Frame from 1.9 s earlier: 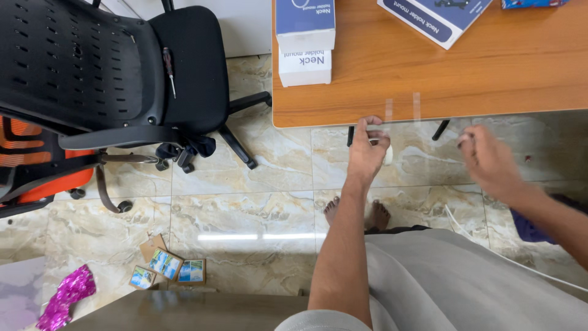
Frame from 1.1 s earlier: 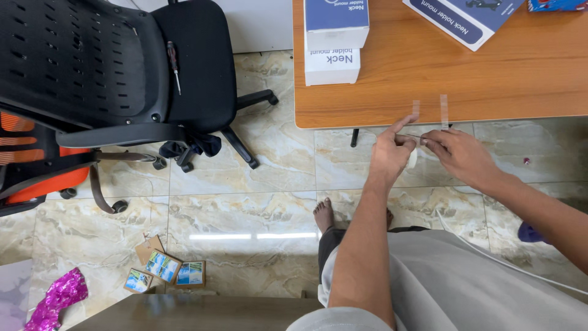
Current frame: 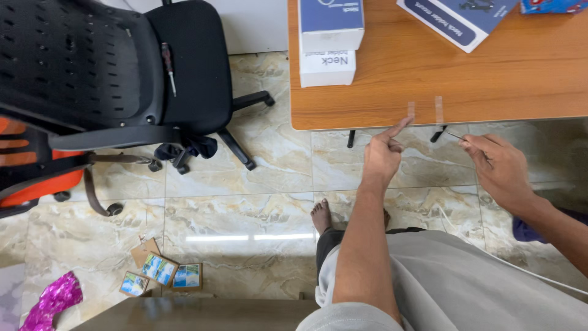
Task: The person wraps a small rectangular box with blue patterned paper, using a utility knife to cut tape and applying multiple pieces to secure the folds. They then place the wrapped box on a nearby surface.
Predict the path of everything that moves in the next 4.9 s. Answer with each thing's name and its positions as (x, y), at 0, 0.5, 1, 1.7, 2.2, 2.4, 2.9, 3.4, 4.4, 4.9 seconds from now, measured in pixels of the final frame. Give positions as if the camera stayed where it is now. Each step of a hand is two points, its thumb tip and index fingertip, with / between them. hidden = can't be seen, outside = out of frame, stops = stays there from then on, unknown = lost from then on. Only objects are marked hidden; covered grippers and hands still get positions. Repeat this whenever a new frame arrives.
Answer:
folding utility knife with black handle: (458, 137) (487, 86) (498, 72) (502, 68) stops
clear tape roll with spoked white core: hidden (388, 162) (437, 125) (490, 152) (490, 148) (495, 144) (495, 136) (496, 131) (493, 134) (491, 140)
left hand: (391, 154)/(408, 116) (389, 147)/(368, 117) (446, 117)/(402, 78) (503, 143)/(463, 100) (500, 137)/(454, 104) (503, 135)/(467, 116) (494, 120)/(480, 118) (499, 119)/(477, 125) (497, 118)/(474, 133) (496, 124)/(472, 131)
right hand: (466, 145)/(463, 140) (489, 98)/(487, 95) (485, 82)/(487, 69) (514, 101)/(505, 103) (503, 121)/(496, 121) (502, 116)/(494, 119) (487, 102)/(484, 103) (492, 97)/(493, 96) (490, 98)/(512, 67) (483, 101)/(510, 62)

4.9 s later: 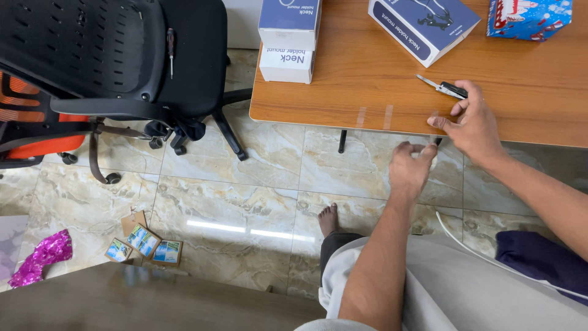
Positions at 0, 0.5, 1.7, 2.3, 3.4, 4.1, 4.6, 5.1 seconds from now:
folding utility knife with black handle: (447, 89) (447, 89) (443, 88) (479, 141) (440, 143) (448, 146) (486, 122) (481, 99)
clear tape roll with spoked white core: (433, 161) (430, 166) (429, 168) (430, 169) (426, 168) (422, 179) (420, 187) (378, 161)
left hand: (435, 145)/(420, 149) (431, 149)/(422, 147) (429, 151)/(431, 128) (433, 153)/(432, 129) (431, 154)/(435, 124) (424, 155)/(434, 122) (423, 167)/(418, 130) (345, 121)/(334, 75)
right hand: (429, 122)/(457, 87) (424, 123)/(450, 89) (447, 106)/(447, 80) (472, 147)/(473, 141) (446, 154)/(439, 148) (460, 152)/(453, 144) (498, 133)/(492, 130) (478, 106)/(477, 102)

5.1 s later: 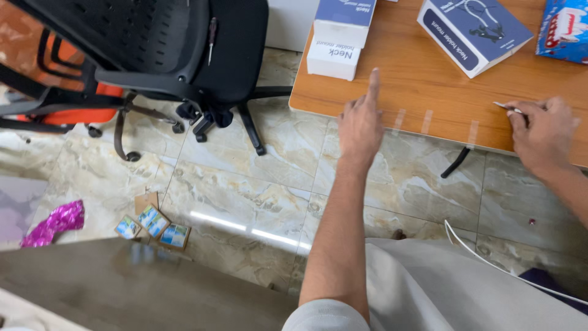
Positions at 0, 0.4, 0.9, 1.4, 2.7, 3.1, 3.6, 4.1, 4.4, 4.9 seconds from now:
folding utility knife with black handle: (514, 109) (519, 114) (545, 106) stops
clear tape roll with spoked white core: (406, 159) (376, 136) (341, 108) (355, 108) stops
strip of clear tape: (472, 133) (472, 133) (472, 133) (472, 133) (488, 134) (523, 127) outside outside outside outside
left hand: (375, 117)/(372, 70) (356, 122)/(368, 74) (367, 120)/(374, 84) (428, 149)/(442, 125) (483, 129)/(480, 134) (512, 130)/(507, 135) (585, 128)/(585, 125) outside outside (567, 59)/outside
right hand: (510, 116)/(510, 112) (511, 126)/(510, 118) (512, 138)/(517, 119) (463, 167)/(480, 141) (493, 146)/(496, 135) (519, 158)/(527, 144) outside outside outside outside

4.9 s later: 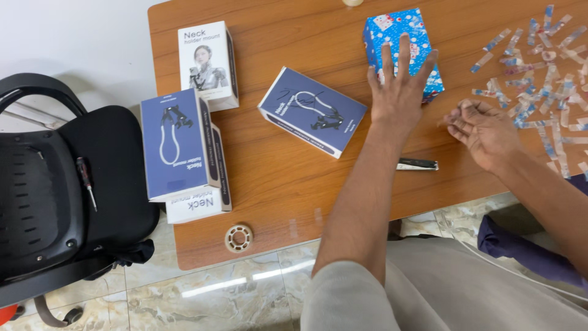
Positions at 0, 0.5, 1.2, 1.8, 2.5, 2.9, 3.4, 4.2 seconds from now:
box wrapped in blue patterned paper: (401, 53) (405, 37) (481, 52) (474, 59) (478, 61) (473, 61) stops
strip of clear tape: (459, 109) (481, 86) outside outside outside outside (476, 0) (463, 8)
left hand: (413, 95)/(433, 53) (442, 82)/(444, 38) (505, 26)/(451, 35) (466, 12)/(442, 15) (461, 6)/(449, 17) (472, 15)/(445, 16) stops
right hand: (467, 106)/(466, 109) (489, 84)/(490, 76) outside outside outside outside outside outside

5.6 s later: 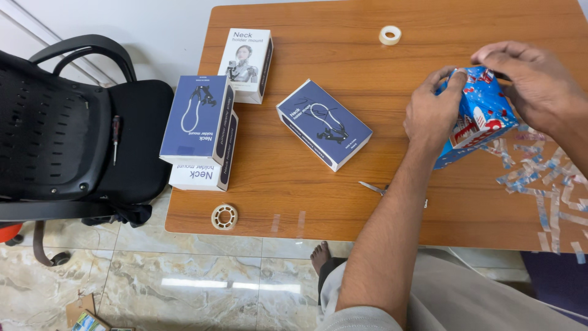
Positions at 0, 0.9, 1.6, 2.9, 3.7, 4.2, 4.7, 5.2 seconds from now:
box wrapped in blue patterned paper: (474, 114) (474, 115) (446, 133) stops
strip of clear tape: (300, 224) (300, 224) (300, 224) (305, 206) (452, 222) (512, 213) (495, 163) (491, 113)
left hand: (465, 73)/(451, 70) (434, 80)/(437, 80) (412, 179)/(414, 181) (307, 214)/(306, 218) (440, 213)/(448, 220) (504, 214)/(488, 223) (490, 165)/(484, 172) (478, 110)/(475, 125)
right hand: (490, 58)/(483, 61) (509, 55)/(484, 65) (520, 176)/(513, 185) (387, 237)/(382, 242) (480, 205)/(449, 212) (527, 215)/(511, 216) (500, 161)/(489, 155) (504, 112)/(494, 113)

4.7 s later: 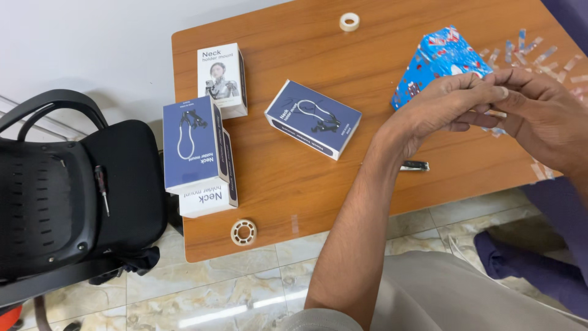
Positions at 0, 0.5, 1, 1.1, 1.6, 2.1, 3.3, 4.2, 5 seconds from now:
box wrapped in blue patterned paper: (439, 64) (439, 64) (439, 64) (439, 64) (439, 64) (446, 79) (446, 71) (458, 71) (451, 71)
strip of clear tape: (502, 92) (489, 47) (482, 49) (475, 53) (465, 63) (467, 60) (459, 45) (477, 25) (460, 47)
left hand: (502, 92)/(493, 104) (477, 44)/(472, 63) (483, 44)/(463, 54) (477, 42)/(459, 50) (458, 51)/(442, 54) (463, 48)/(439, 45) (435, 46)/(415, 47) (477, 22)/(461, 30) (453, 49)/(431, 53)
right hand: (502, 92)/(490, 89) (495, 44)/(486, 48) (492, 50)/(490, 44) (490, 54)/(484, 56) (485, 69)/(498, 69) (491, 53)/(494, 50) (484, 40)/(494, 18) (500, 8)/outside (476, 40)/(487, 21)

